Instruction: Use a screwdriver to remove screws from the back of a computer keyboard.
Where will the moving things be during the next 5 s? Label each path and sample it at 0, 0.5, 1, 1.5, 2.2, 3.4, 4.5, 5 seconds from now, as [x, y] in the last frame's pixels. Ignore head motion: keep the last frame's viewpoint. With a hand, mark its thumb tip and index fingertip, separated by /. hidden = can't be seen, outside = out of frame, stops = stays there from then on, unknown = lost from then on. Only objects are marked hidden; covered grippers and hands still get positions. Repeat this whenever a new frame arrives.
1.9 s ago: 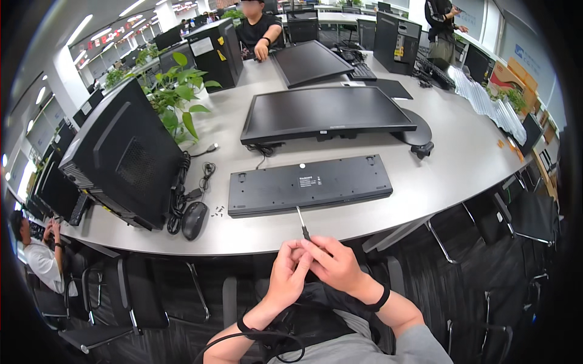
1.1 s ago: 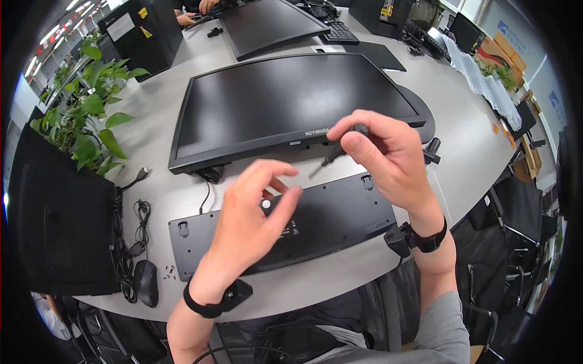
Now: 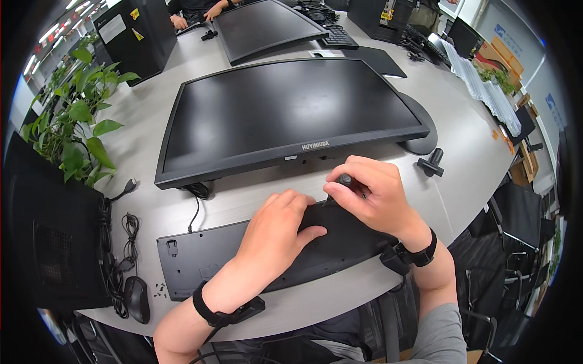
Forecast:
black-handled screwdriver: [339, 187] [338, 189] [339, 188] [328, 191] [325, 194] [329, 189] [320, 188] [344, 166]
left hand: [320, 231]/[309, 203] [327, 221]/[328, 198] [321, 220]/[321, 194] [323, 205]/[324, 188] [325, 204]/[324, 188] [325, 202]/[324, 190] [320, 204]/[319, 189] [340, 187]/[336, 180]
right hand: [324, 189]/[333, 182] [325, 196]/[330, 185] [330, 194]/[330, 182] [331, 203]/[314, 164] [323, 205]/[321, 184] [322, 199]/[315, 182] [314, 199]/[321, 182] [350, 172]/[343, 159]

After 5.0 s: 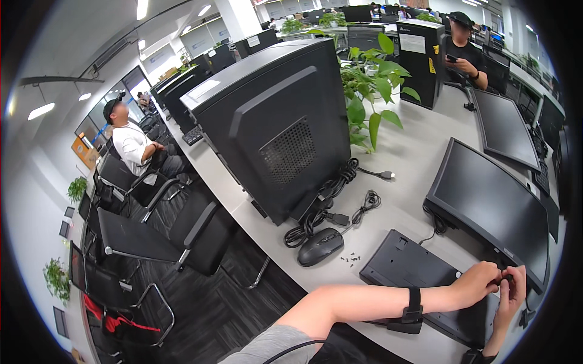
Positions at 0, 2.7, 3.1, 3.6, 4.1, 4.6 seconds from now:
black-handled screwdriver: [504, 278] [495, 284] [495, 284] [490, 278] [496, 281] [503, 282]
left hand: [492, 289]/[493, 283] [486, 289]/[493, 282] [484, 290]/[486, 285] [477, 286]/[481, 282] [480, 290]/[484, 285] [473, 296]/[484, 282]
right hand: [503, 284]/[507, 273] [488, 284]/[498, 276] [492, 283]/[498, 272] [489, 280]/[496, 272] [496, 278]/[501, 275] [499, 283]/[508, 264]

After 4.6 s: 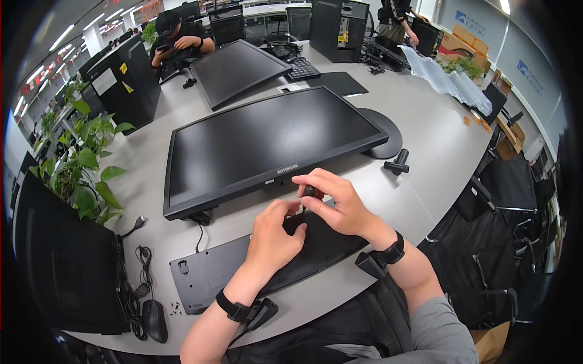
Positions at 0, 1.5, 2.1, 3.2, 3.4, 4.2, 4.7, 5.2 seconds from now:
black-handled screwdriver: [308, 195] [325, 183] [259, 205] [198, 238] [197, 240] [193, 240] [192, 241] [196, 237]
left hand: [302, 225]/[298, 207] [310, 218]/[301, 197] [229, 229]/[220, 211] [212, 259]/[200, 245] [206, 259]/[201, 247] [202, 247]/[198, 235] [199, 248]/[197, 234] [204, 249]/[197, 228]
right hand: [305, 199]/[292, 180] [320, 183]/[320, 176] [262, 208]/[248, 189] [200, 242]/[192, 226] [199, 245]/[190, 232] [196, 250]/[193, 238] [189, 247]/[194, 234] [187, 243]/[200, 230]

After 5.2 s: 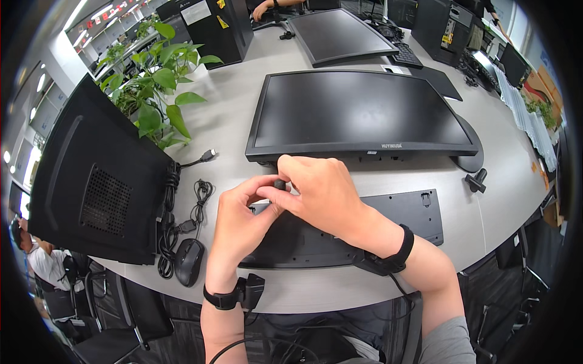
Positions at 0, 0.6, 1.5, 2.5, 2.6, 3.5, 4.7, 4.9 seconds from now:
black-handled screwdriver: [279, 187] [270, 188] [272, 190] [273, 191] [270, 191] [282, 189] [224, 186] [225, 188]
left hand: [281, 202]/[280, 177] [277, 199]/[273, 181] [280, 199]/[279, 184] [280, 199]/[283, 184] [275, 202]/[278, 186] [273, 200]/[277, 178] [219, 175]/[220, 167] [215, 192]/[217, 173]
right hand: [268, 190]/[289, 180] [271, 197]/[273, 183] [273, 196]/[265, 186] [272, 200]/[277, 186] [270, 202]/[270, 186] [277, 190]/[283, 180] [223, 185]/[224, 173] [225, 189]/[226, 180]

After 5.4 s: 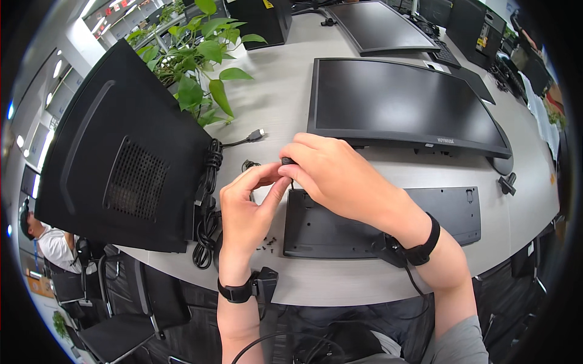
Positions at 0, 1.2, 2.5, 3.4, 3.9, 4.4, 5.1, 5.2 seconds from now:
black-handled screwdriver: [289, 168] [270, 173] [270, 179] [269, 181] [270, 179] [272, 175] stops
left hand: [286, 181]/[280, 163] [278, 183]/[274, 174] [281, 184]/[274, 164] [281, 184]/[271, 168] [278, 185]/[272, 172] stops
right hand: [288, 173]/[295, 167] [274, 180]/[283, 171] [269, 184]/[278, 174] [275, 184]/[279, 176] [273, 186]/[274, 172] [273, 179]/[281, 173] stops

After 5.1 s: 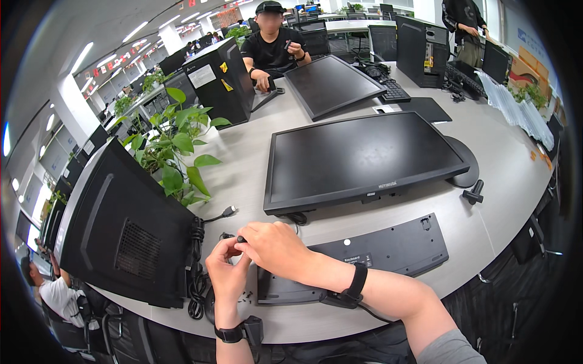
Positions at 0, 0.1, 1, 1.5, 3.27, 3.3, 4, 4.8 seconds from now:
black-handled screwdriver: [241, 242] [241, 242] [434, 185] [436, 196] [439, 200] [441, 200] [438, 214] [446, 229]
left hand: [248, 249]/[242, 242] [250, 249]/[242, 240] [408, 238]/[405, 225] [415, 212]/[413, 204] [396, 255]/[375, 233] [396, 255]/[375, 233] [394, 255]/[374, 232] [402, 255]/[398, 230]
right hand: [241, 246]/[247, 240] [239, 246]/[246, 240] [434, 175]/[438, 169] [433, 195]/[438, 190] [437, 198]/[443, 195] [438, 198]/[444, 196] [435, 219]/[442, 213] [445, 232]/[447, 225]

